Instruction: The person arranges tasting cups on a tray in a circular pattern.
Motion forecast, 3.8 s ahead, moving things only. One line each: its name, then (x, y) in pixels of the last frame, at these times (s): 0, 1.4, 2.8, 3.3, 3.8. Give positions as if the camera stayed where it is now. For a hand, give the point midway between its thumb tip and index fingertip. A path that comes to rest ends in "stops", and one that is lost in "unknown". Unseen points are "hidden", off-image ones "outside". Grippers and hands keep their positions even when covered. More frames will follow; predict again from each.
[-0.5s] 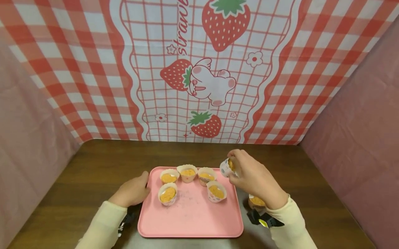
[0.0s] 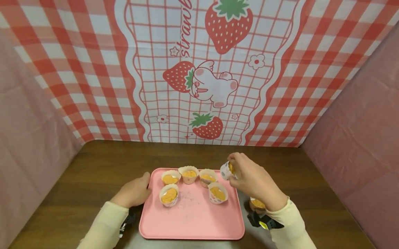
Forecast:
white patterned paper cup with orange snack: (228, 169) (224, 172) (209, 190) (205, 195) (205, 206)
right hand: (232, 168) (229, 171) (212, 189) (209, 193) (206, 203)

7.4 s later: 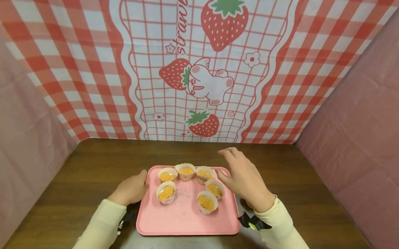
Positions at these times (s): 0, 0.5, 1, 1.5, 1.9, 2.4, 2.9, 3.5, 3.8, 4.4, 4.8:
right hand: (221, 161) (221, 161) (221, 163) (220, 164) (220, 164) (220, 162) (231, 163) (247, 175) (250, 179) (253, 192) (254, 197)

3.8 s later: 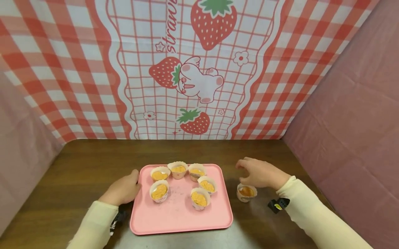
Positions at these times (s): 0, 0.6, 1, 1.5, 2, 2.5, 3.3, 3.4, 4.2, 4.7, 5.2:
beige paper cup with orange snack: (246, 193) (246, 193) (244, 193) (243, 191) (238, 185) (229, 173) (221, 165) (221, 165) (219, 167) stops
right hand: (241, 175) (244, 187) (244, 191) (245, 188) (238, 184) (228, 173) (221, 165) (221, 165) (218, 166) stops

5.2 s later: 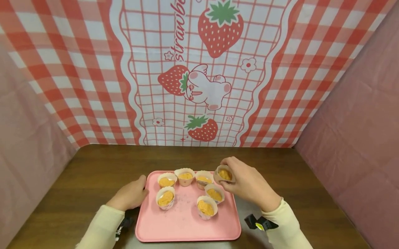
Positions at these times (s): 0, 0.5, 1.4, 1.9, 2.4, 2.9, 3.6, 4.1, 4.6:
beige paper cup with orange snack: (224, 175) (221, 176) (198, 186) (186, 203) (183, 213) stops
right hand: (223, 175) (220, 175) (198, 187) (184, 201) (183, 212) (182, 212) (214, 178) (224, 169) (228, 167)

